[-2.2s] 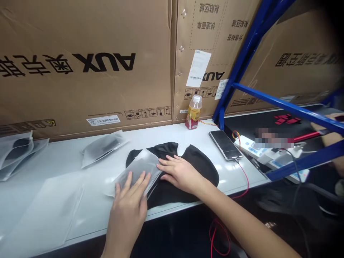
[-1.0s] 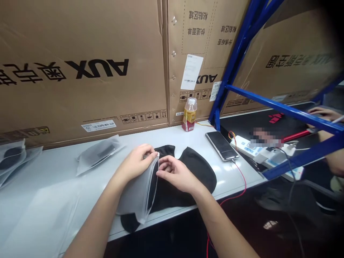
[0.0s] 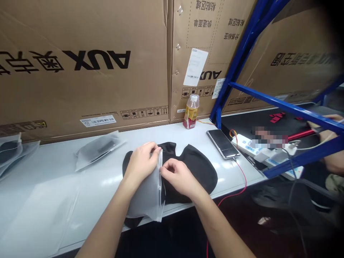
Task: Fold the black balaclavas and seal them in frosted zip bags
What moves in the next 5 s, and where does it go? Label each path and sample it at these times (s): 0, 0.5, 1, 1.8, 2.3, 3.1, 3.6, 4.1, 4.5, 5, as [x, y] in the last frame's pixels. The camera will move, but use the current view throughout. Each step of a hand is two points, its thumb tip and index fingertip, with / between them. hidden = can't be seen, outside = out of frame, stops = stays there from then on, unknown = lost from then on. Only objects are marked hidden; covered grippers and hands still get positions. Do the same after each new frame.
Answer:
frosted zip bag with folded black balaclava: [148, 190] [146, 184] [149, 184] [152, 182] [151, 178] [140, 177] [94, 145] [87, 144] stops
black balaclava with white logo: [171, 181] [171, 181] [171, 181] [171, 181] [171, 181] [171, 181] [171, 181] [171, 181] [170, 175] [162, 176]
left hand: [163, 152]/[160, 146] [154, 147]/[150, 141] [156, 146]/[151, 141] [163, 182]/[151, 158] [150, 188]/[146, 167] [136, 194]/[137, 170] [92, 150]/[89, 140] [133, 180]/[134, 158] [156, 201]/[159, 177] [156, 202]/[158, 178]
right hand: [161, 170]/[165, 176] [162, 194]/[153, 197] [157, 165]/[161, 172] [165, 210]/[161, 217] [152, 182]/[146, 166] [185, 181]/[179, 164] [186, 181]/[180, 165] [192, 172]/[185, 162] [196, 153]/[192, 152] [185, 174]/[177, 164]

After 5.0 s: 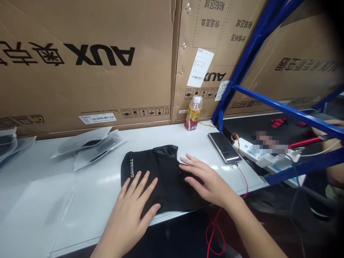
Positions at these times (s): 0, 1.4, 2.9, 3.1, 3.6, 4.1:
black balaclava with white logo: [164, 179] [163, 188] [157, 181] [156, 181] [156, 182] [177, 173]
left hand: [155, 205]/[158, 180] [123, 225]/[133, 211] [172, 195]/[179, 178] [147, 194]/[152, 174] [169, 194]/[168, 171] [174, 204]/[177, 182]
right hand: [186, 177]/[178, 166] [211, 197]/[204, 195] [176, 185]/[175, 164] [167, 200]/[160, 180] [180, 190]/[174, 169] [188, 172]/[188, 163]

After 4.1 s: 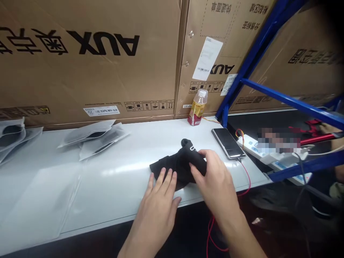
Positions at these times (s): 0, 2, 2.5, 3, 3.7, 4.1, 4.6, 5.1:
black balaclava with white logo: [180, 166] [169, 170] [169, 170] [169, 170] [178, 188] [163, 189] [161, 182] [160, 175]
frosted zip bag: [43, 204] hidden [133, 195] [127, 198] [133, 187] [142, 176] [140, 174] [139, 171]
right hand: [191, 165]/[191, 157] [155, 197]/[146, 185] [143, 196]/[140, 197] [149, 204]/[145, 203] [189, 195]/[181, 172] [175, 199]/[154, 180] [153, 208]/[146, 179] [152, 194]/[143, 181]

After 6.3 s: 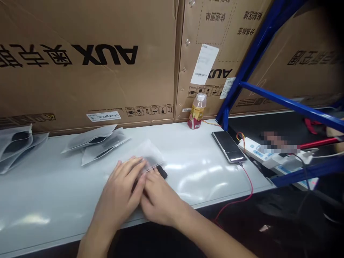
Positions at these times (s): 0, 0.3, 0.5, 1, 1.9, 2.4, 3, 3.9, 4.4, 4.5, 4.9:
black balaclava with white logo: [148, 174] [149, 180] [148, 180] [152, 175] [155, 174] [154, 175] [155, 176] [155, 178] [156, 199] [154, 211] hidden
frosted zip bag: [141, 166] [141, 167] [145, 167] [148, 168] [154, 174] [152, 174] [154, 176] [154, 178] [155, 199] [155, 211] hidden
left hand: [145, 178]/[149, 163] [143, 195]/[147, 171] [136, 192]/[147, 175] [149, 189]/[152, 174] [151, 178]/[155, 168] [154, 176]/[156, 157] [145, 187]/[150, 167] [158, 180]/[156, 161] [155, 220]/[157, 191] [134, 229]/[153, 205] unknown
right hand: [140, 194]/[132, 177] [160, 197]/[151, 167] [162, 180]/[154, 175] [164, 185]/[161, 178] [173, 177]/[163, 168] [155, 173]/[153, 156] [151, 202]/[146, 202] [164, 178]/[158, 160] [176, 191]/[169, 173] [184, 185]/[176, 171] [184, 185]/[175, 179]

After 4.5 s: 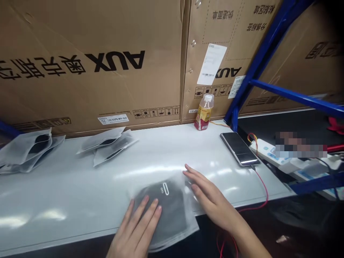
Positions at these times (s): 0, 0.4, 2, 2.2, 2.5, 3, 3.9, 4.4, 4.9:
black balaclava with white logo: [161, 214] hidden [102, 138] [102, 138] [102, 138] [102, 138] [96, 137] [113, 169] [147, 186]
frosted zip bag: [162, 214] hidden [100, 137] [100, 137] [100, 137] [100, 137] [94, 136] [111, 168] [143, 188]
right hand: [191, 188]/[183, 173] [191, 189]/[182, 182] unknown

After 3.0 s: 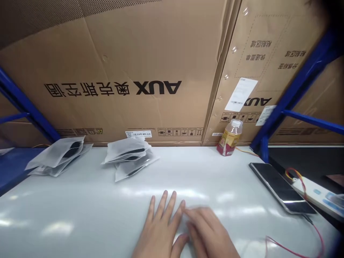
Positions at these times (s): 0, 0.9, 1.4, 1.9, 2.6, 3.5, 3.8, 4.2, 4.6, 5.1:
black balaclava with white logo: [127, 150] [124, 148] [138, 186] [168, 214] [171, 221] [183, 214] [206, 215] [209, 197] [193, 204] [191, 193]
frosted zip bag: [125, 149] [124, 148] [141, 186] [170, 217] [173, 224] [184, 226] [162, 221] [143, 212] [140, 212] [140, 212]
left hand: [183, 231]/[188, 203] [111, 154]/[114, 143] [151, 221]/[160, 213] [170, 252]/[181, 255] outside [187, 234]/[183, 200] [173, 225]/[170, 195] [158, 212]/[163, 192] [197, 228]/[201, 203] [176, 208]/[187, 196]

